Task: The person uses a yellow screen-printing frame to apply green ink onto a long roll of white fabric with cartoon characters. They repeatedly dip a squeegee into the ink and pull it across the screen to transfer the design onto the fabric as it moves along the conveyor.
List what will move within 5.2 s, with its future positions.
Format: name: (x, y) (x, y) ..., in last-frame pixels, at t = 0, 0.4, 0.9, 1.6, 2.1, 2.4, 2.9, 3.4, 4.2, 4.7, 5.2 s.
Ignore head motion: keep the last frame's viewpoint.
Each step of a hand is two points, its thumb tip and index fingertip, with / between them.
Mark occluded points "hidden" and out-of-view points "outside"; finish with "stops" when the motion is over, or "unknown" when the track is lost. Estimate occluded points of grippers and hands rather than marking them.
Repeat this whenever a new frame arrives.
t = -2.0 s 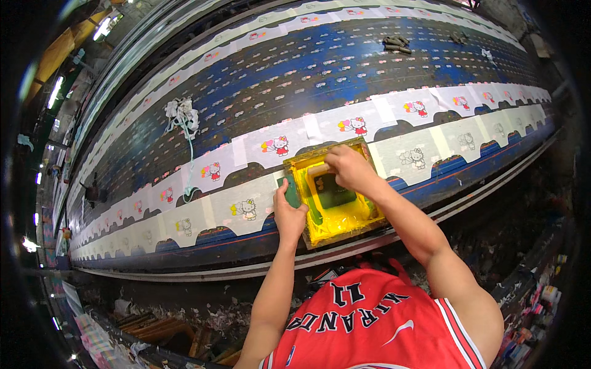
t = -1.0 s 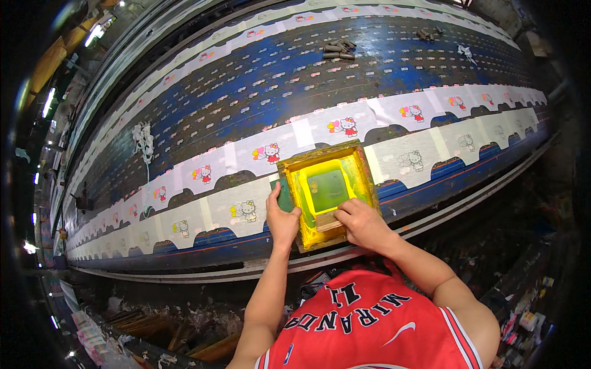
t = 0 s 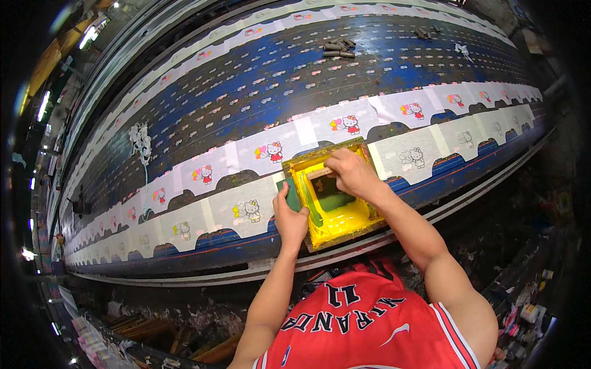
yellow screen-printing frame: (333, 193) (334, 192) (395, 168) (403, 169) (406, 167) (407, 168) (450, 149) (455, 150) (458, 148) (457, 148) (488, 134)
wooden squeegee: (323, 173) (339, 218) (410, 188) (424, 194) (400, 145) (421, 190) (463, 167) (472, 166) (464, 147) (473, 164) (501, 146)
left hand: (303, 208)/(284, 184) (303, 208)/(284, 183) (369, 184)/(349, 159) (378, 184)/(360, 161) (378, 183)/(363, 158) (380, 182)/(364, 157) (433, 161)/(418, 139) (439, 159)/(426, 139) (441, 159)/(428, 138) (441, 159)/(429, 137) (477, 142)/(468, 123)
right hand: (339, 175)/(332, 169) (355, 224)/(346, 215) (422, 193)/(419, 186) (435, 199)/(429, 190) (411, 146)/(407, 141) (431, 194)/(425, 186) (472, 170)/(467, 163) (479, 168)/(475, 162) (471, 150)/(468, 144) (479, 166)/(477, 161) (506, 149)/(503, 145)

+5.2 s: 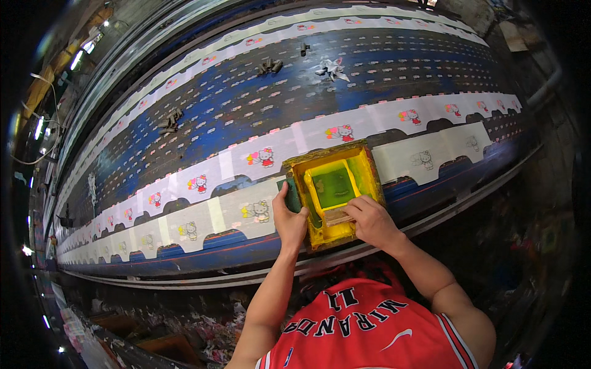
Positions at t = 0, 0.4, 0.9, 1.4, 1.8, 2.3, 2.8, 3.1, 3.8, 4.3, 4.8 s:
yellow screen-printing frame: (333, 193) (345, 193) (347, 193) (348, 195) (363, 182) (415, 169) (414, 170) (415, 172) (428, 160) (464, 152) (464, 153)
wooden squeegee: (339, 216) (354, 215) (359, 225) (345, 192) (373, 206) (427, 187) (434, 198) (416, 156) (445, 180) (477, 166) (477, 166)
left hand: (302, 208)/(283, 184) (314, 206)/(295, 184) (315, 207)/(297, 184) (316, 207)/(299, 183) (335, 200)/(313, 177) (391, 182)/(376, 159) (391, 184)/(375, 162) (392, 182)/(377, 160) (411, 173)/(394, 152) (449, 161)/(438, 140) (449, 161)/(438, 141)
right hand: (354, 219)/(347, 213) (367, 218)/(361, 211) (373, 226)/(364, 218) (358, 193)/(352, 189) (388, 209)/(381, 202) (438, 190)/(432, 183) (444, 199)/(439, 192) (423, 157)/(419, 152) (454, 183)/(450, 176) (483, 170)/(480, 163) (483, 170)/(480, 162)

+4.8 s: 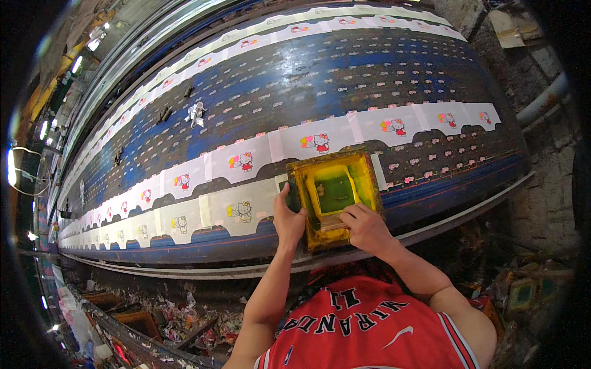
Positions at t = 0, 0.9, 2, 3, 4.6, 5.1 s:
yellow screen-printing frame: (335, 197) (336, 200) (512, 221) (548, 167) (520, 129) (483, 57)
wooden squeegee: (336, 221) (332, 198) (498, 256) (546, 189) (526, 125) (495, 64)
left hand: (303, 209)/(286, 185) (304, 209)/(288, 184) (492, 211)/(496, 182) (539, 159)/(538, 141) (526, 150)/(526, 161) (493, 77)/(489, 77)
right hand: (353, 227)/(343, 217) (346, 202)/(339, 195) (517, 256)/(522, 249) (555, 190)/(555, 187) (513, 104)/(511, 99) (481, 45)/(476, 41)

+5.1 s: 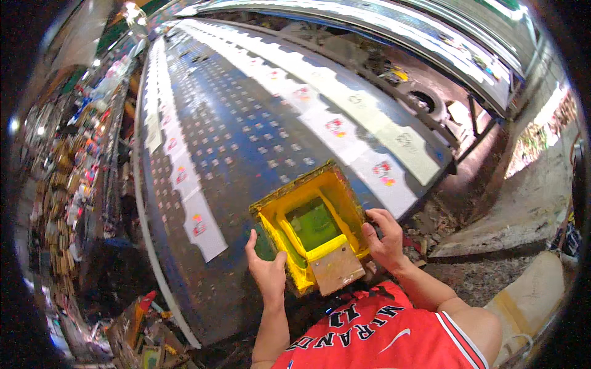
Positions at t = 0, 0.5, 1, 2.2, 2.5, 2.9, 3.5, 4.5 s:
yellow screen-printing frame: (311, 226) (453, 167) (488, 130) (431, 103) (425, 131) (406, 143) stops
wooden squeegee: (336, 269) (457, 207) (491, 156) (447, 100) (433, 119) (417, 127) (422, 121) (400, 152)
left hand: (280, 253)/(254, 232) (423, 172)/(409, 144) (465, 125)/(459, 102) (445, 125)/(438, 131) (443, 154)/(444, 165) (422, 161)/(422, 174) stops
right hand: (365, 225)/(368, 212) (484, 188)/(487, 183) (510, 151)/(510, 151) (423, 79)/(418, 79) (410, 103)/(399, 105) (392, 115)/(381, 120) (422, 116)/(418, 119) (400, 145)/(395, 148)

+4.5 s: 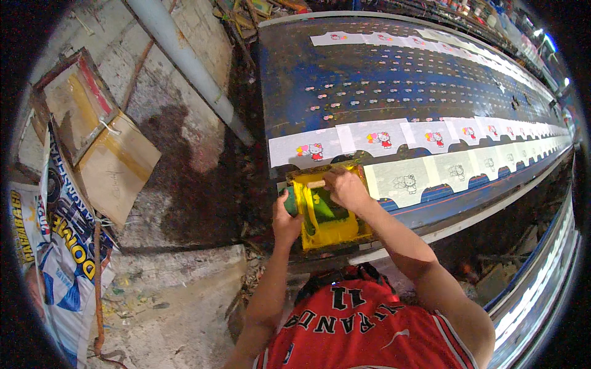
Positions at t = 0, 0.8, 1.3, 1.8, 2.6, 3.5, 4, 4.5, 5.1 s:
yellow screen-printing frame: (329, 207) (365, 194) (395, 192) (397, 193) (398, 193) (444, 182) (446, 181) (447, 181) (464, 171)
wooden squeegee: (321, 184) (367, 215) (404, 211) (408, 219) (403, 214) (456, 196) (457, 199) (447, 160) (472, 189)
left hand: (303, 210)/(288, 192) (335, 206)/(321, 181) (370, 200)/(357, 175) (371, 200)/(360, 179) (373, 200)/(361, 179) (427, 187)/(417, 167) (428, 187)/(422, 167) (429, 187)/(421, 167) (449, 181)/(443, 159)
right hand: (329, 192)/(329, 183) (381, 229)/(375, 214) (413, 216)/(410, 208) (418, 226)/(413, 214) (411, 221)/(408, 211) (463, 202)/(461, 195) (464, 208)/(462, 197) (455, 164)/(452, 159) (478, 195)/(476, 184)

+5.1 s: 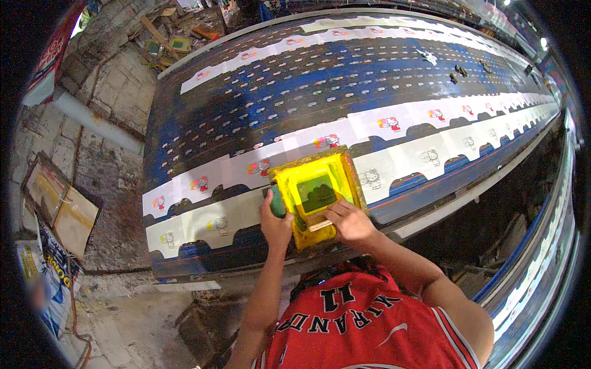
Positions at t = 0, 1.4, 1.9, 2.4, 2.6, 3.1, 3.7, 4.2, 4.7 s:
yellow screen-printing frame: (317, 196) (366, 190) (371, 183) (420, 167) (419, 167) (421, 168) (423, 167) (458, 151) (457, 153)
wooden squeegee: (320, 221) (358, 169) (382, 203) (435, 179) (435, 180) (428, 170) (435, 186) (470, 162) (473, 164)
left hand: (288, 214)/(270, 191) (340, 201)/(322, 178) (345, 199)/(328, 176) (400, 177)/(387, 156) (398, 178)/(386, 159) (400, 177)/(390, 159) (402, 180)/(388, 158) (444, 159)/(434, 141) (444, 160)/(435, 142)
right hand: (336, 228)/(326, 214) (370, 174)/(366, 168) (395, 208)/(387, 198) (443, 185)/(440, 177) (444, 184)/(438, 176) (435, 176)/(431, 168) (442, 192)/(439, 182) (476, 168)/(474, 161) (479, 170)/(476, 162)

